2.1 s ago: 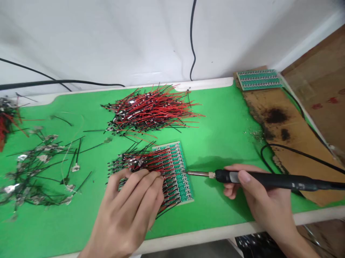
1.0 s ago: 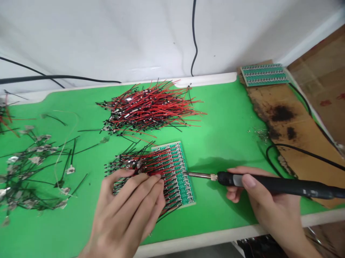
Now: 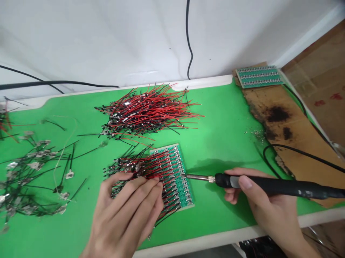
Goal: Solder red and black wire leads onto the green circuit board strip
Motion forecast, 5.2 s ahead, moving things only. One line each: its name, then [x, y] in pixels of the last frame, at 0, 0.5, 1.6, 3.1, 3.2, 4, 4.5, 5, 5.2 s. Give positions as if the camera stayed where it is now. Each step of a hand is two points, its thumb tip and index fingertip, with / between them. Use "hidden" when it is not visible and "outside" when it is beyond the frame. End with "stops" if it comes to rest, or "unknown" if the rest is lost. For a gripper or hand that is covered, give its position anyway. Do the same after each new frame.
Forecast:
black soldering iron: [259, 184] [258, 185] [260, 184] [266, 190] [271, 193] [277, 188] [273, 186] [269, 185] [269, 186]
red wire lead: hidden hidden hidden hidden hidden [139, 137] [126, 140] [90, 133] [101, 136]
left hand: [155, 189]/[161, 191] [155, 188]/[162, 190] [156, 189]/[162, 191] [151, 194]/[161, 187] [152, 192]/[162, 186] [138, 140]/[142, 145] [125, 141]/[127, 144] [97, 134]/[98, 138] [104, 139]/[103, 136]
right hand: [237, 175]/[224, 175] [236, 174]/[224, 174] [240, 174]/[227, 174] [238, 179]/[224, 176] [240, 181]/[228, 178] [249, 175]/[236, 175] [246, 174]/[234, 175] stops

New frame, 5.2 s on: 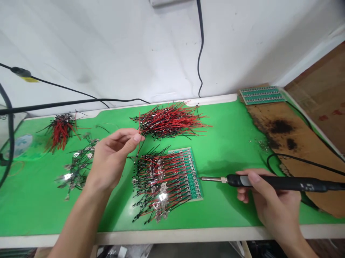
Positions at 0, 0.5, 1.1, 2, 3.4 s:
black soldering iron: [267, 182] [276, 187] [255, 189] [258, 187] [282, 185]
red wire lead: [140, 135] [192, 164] [217, 190] [211, 189] [176, 169]
left hand: [143, 136]/[140, 135] [178, 167]/[188, 168] [200, 194]/[215, 191] [179, 194]/[191, 192] [169, 173]/[176, 173]
right hand: [246, 173]/[239, 175] [255, 180]/[245, 191] [227, 188]/[224, 202] [233, 181]/[229, 194] [264, 177]/[247, 181]

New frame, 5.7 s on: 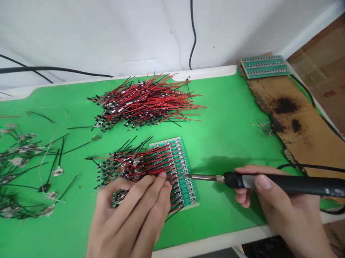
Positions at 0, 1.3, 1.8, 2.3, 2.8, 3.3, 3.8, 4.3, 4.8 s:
black soldering iron: [268, 183] [269, 182] [268, 183] [266, 183] [265, 183] [266, 183] [266, 183] [277, 182] [279, 182]

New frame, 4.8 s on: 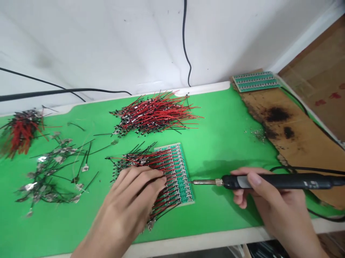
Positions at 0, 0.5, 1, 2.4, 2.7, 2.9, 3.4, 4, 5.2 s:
red wire lead: [130, 156] [123, 158] [93, 166] [160, 166] [166, 184] [168, 182] [167, 179] stops
left hand: [152, 190]/[166, 185] [110, 158]/[118, 157] [74, 172]/[79, 172] [151, 173]/[157, 170] [143, 211]/[161, 191] [153, 198]/[164, 187] [156, 194]/[165, 185] [155, 196]/[165, 186] [153, 195]/[165, 186]

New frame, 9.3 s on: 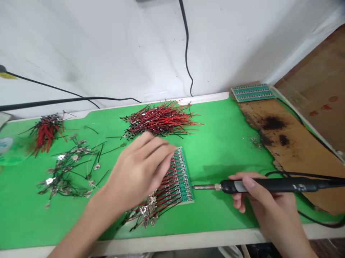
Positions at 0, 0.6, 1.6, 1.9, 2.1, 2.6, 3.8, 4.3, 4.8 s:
black soldering iron: [263, 186] [268, 186] [260, 188] [257, 189] [256, 190] [254, 191] [252, 192] stops
red wire lead: hidden [191, 115] [169, 186] [169, 183] stops
left hand: [171, 156]/[175, 152] [194, 116]/[191, 118] [156, 198]/[168, 189] [160, 198]/[167, 189] [162, 200]/[168, 190] [160, 203]/[169, 193] stops
right hand: [240, 176]/[229, 180] [239, 177]/[228, 181] [239, 179]/[229, 181] [235, 179]/[227, 181] stops

